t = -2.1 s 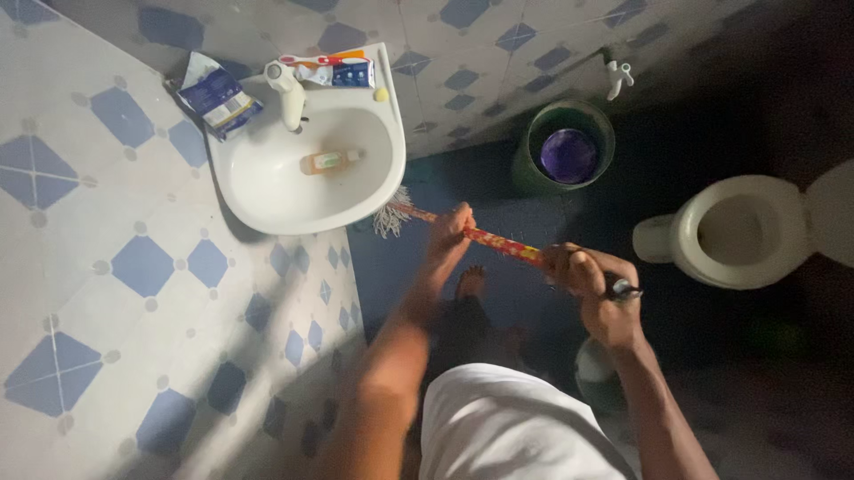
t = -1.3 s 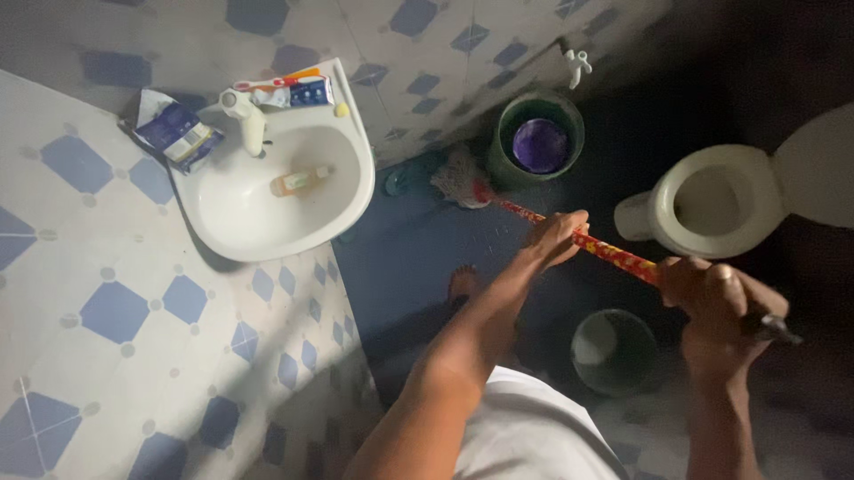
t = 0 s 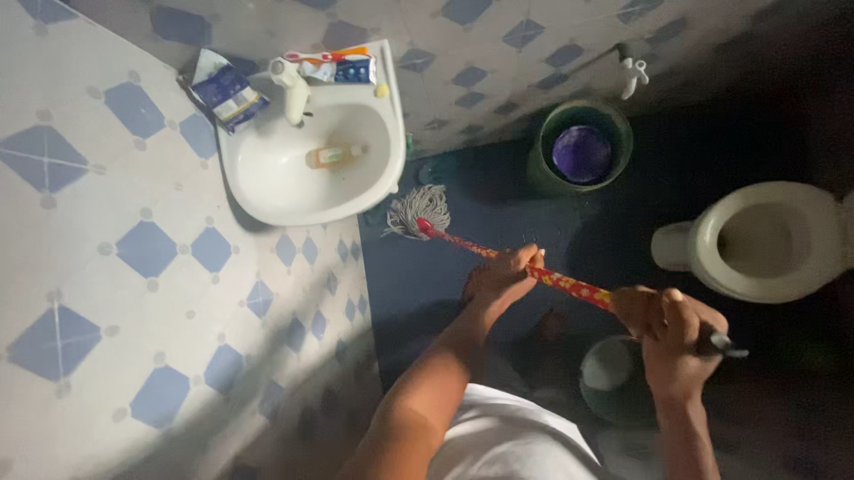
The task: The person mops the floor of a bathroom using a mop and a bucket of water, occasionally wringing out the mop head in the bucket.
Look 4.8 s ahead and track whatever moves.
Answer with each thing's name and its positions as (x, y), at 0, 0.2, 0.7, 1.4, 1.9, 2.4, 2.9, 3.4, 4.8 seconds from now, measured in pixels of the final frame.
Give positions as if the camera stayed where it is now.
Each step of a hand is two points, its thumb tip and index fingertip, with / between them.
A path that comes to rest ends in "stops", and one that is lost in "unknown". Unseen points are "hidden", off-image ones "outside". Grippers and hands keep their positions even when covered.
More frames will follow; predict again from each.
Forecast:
string mop with red floral handle: (544, 276) (585, 272) (648, 289) (624, 261) (629, 245) (655, 263) (636, 250) (669, 265) (658, 269)
left hand: (540, 255)/(528, 265) (570, 264)/(558, 267) (612, 282)/(608, 285) (583, 257)/(578, 258) (590, 241)/(584, 243) (614, 272)/(612, 270) (607, 255)/(610, 252) (652, 254)/(643, 264) (635, 264)/(624, 264)
right hand: (675, 301)/(668, 336) (698, 309)/(712, 333) (814, 336)/(797, 363) (748, 291)/(717, 298) (758, 263)/(716, 279) (766, 278)/(720, 281) (730, 297)/(683, 296) (792, 311)/(748, 314) (774, 316)/(743, 312)

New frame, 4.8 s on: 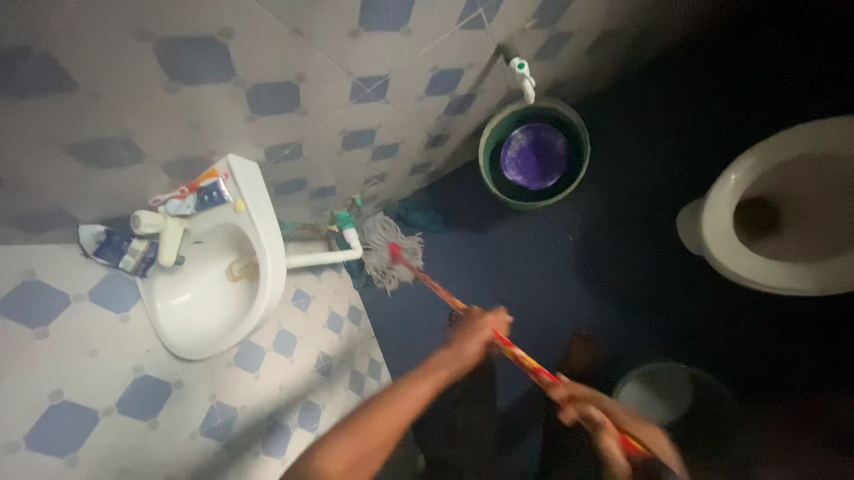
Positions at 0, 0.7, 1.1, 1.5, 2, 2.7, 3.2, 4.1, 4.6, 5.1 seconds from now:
string mop with red floral handle: (504, 344) (479, 326) (494, 357) (457, 328) (517, 361) (527, 461) (418, 479) outside (396, 463) (334, 410)
left hand: (507, 324)/(499, 324) (480, 311)/(476, 312) (498, 339)/(490, 338) (451, 307)/(452, 305) (520, 322)/(513, 338) (557, 419)/(553, 415) (451, 441)/(449, 437) (366, 411)/(362, 423) (451, 411)/(445, 406) (367, 360)/(363, 378)
right hand: (600, 417)/(571, 411) (559, 401)/(536, 384) (564, 435)/(548, 432) (507, 386)/(488, 384) (611, 437)/(590, 427) outside outside outside outside outside

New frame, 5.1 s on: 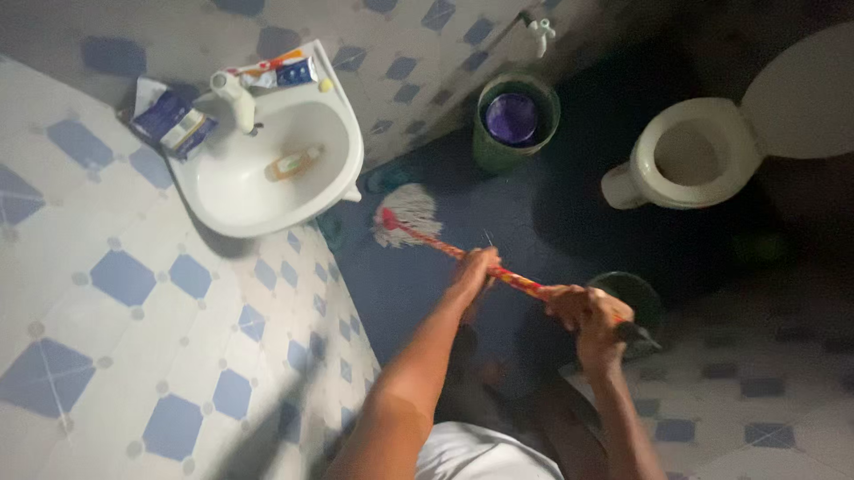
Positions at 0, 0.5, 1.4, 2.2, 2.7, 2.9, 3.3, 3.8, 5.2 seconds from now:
string mop with red floral handle: (504, 275) (500, 291) (644, 285) (540, 298) (534, 273) (581, 268) (624, 301) (557, 305) (713, 380)
left hand: (495, 254)/(491, 271) (493, 272)/(488, 289) (664, 276)/(632, 279) (529, 307)/(518, 307) (530, 271)/(521, 277) (581, 255)/(572, 260) (611, 298)/(612, 298) (547, 298)/(542, 302) (667, 375)/(667, 369)
right hand: (594, 293)/(583, 319) (601, 273)/(602, 306) (801, 367)/(771, 376) (678, 294)/(654, 326) (645, 308)/(624, 332) (681, 315)/(651, 345) (751, 367)/(702, 383) (716, 342)/(662, 352) outside

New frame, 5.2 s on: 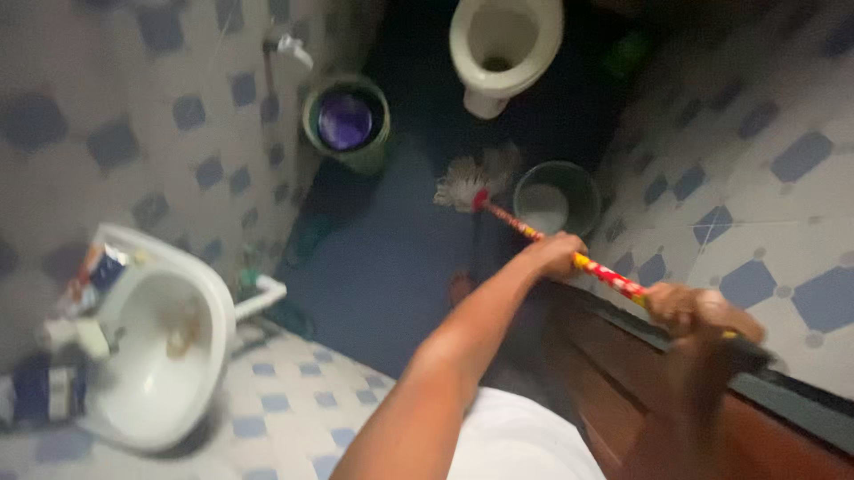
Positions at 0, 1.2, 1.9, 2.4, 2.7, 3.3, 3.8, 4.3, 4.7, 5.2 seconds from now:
string mop with red floral handle: (590, 265) outside (445, 460) (401, 470) outside outside outside (357, 430) (324, 371) (383, 424)
left hand: (581, 272)/(579, 267) (616, 454)/(605, 455) (445, 443)/(452, 439) (426, 427)/(411, 435) outside outside (454, 477)/(453, 470) (381, 406)/(378, 399) (353, 344)/(343, 347) (430, 384)/(420, 388)
right hand: (708, 295)/(684, 335) outside outside outside outside outside outside outside (368, 458)/outside outside

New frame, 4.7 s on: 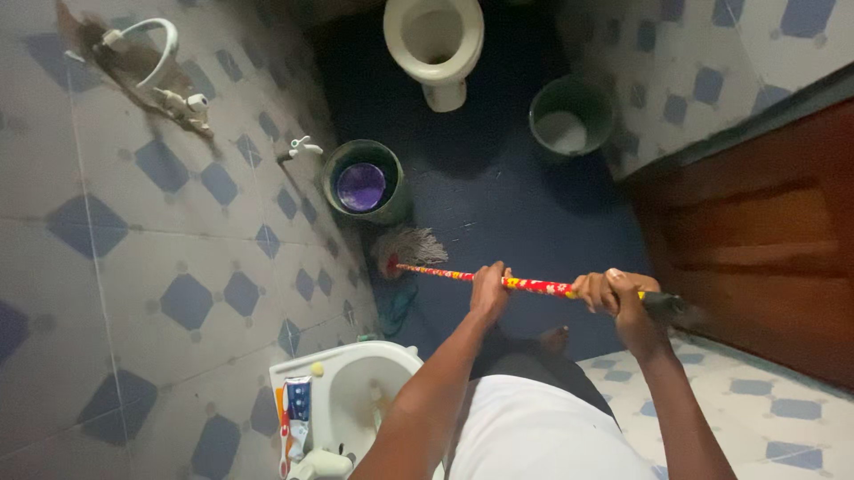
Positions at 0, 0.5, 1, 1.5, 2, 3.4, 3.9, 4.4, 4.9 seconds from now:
string mop with red floral handle: (515, 283) (601, 256) (612, 237) (565, 174) (645, 112) (617, 92) (643, 76) outside outside
left hand: (510, 267)/(504, 278) (599, 230)/(592, 243) (596, 247)/(603, 244) (556, 171)/(546, 183) (637, 129)/(621, 143) (512, 101)/(509, 103) (528, 84)/(530, 81) (585, 22)/(583, 14) outside
right hand: (617, 273)/(617, 311) (696, 291)/(699, 333) (751, 245)/(723, 283) (654, 150)/(657, 193) (753, 58)/(742, 100) (542, 103)/(540, 103) (576, 83)/(571, 90) (681, 7)/(671, 17) outside

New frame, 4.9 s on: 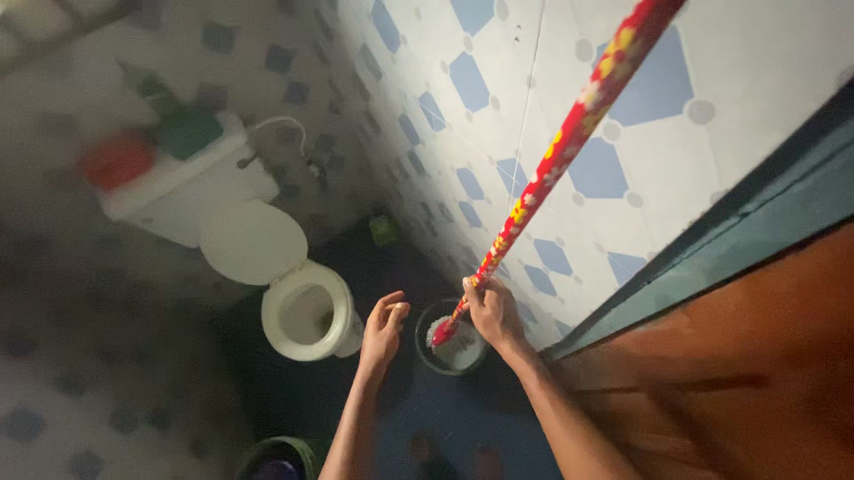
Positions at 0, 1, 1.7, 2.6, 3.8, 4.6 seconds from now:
string mop with red floral handle: (512, 227) (504, 253) (490, 235) (502, 223) (515, 217) (514, 232)
left hand: (400, 305)/(402, 293) (390, 263)/(396, 262) (407, 253)/(413, 253) (401, 248)/(407, 247) (397, 245)/(403, 247) (404, 243)/(411, 243)
right hand: (466, 280)/(470, 291) (461, 263)/(463, 263) (452, 231)/(456, 237) (473, 219)/(471, 224) (484, 218)/(477, 225) (483, 231)/(478, 239)

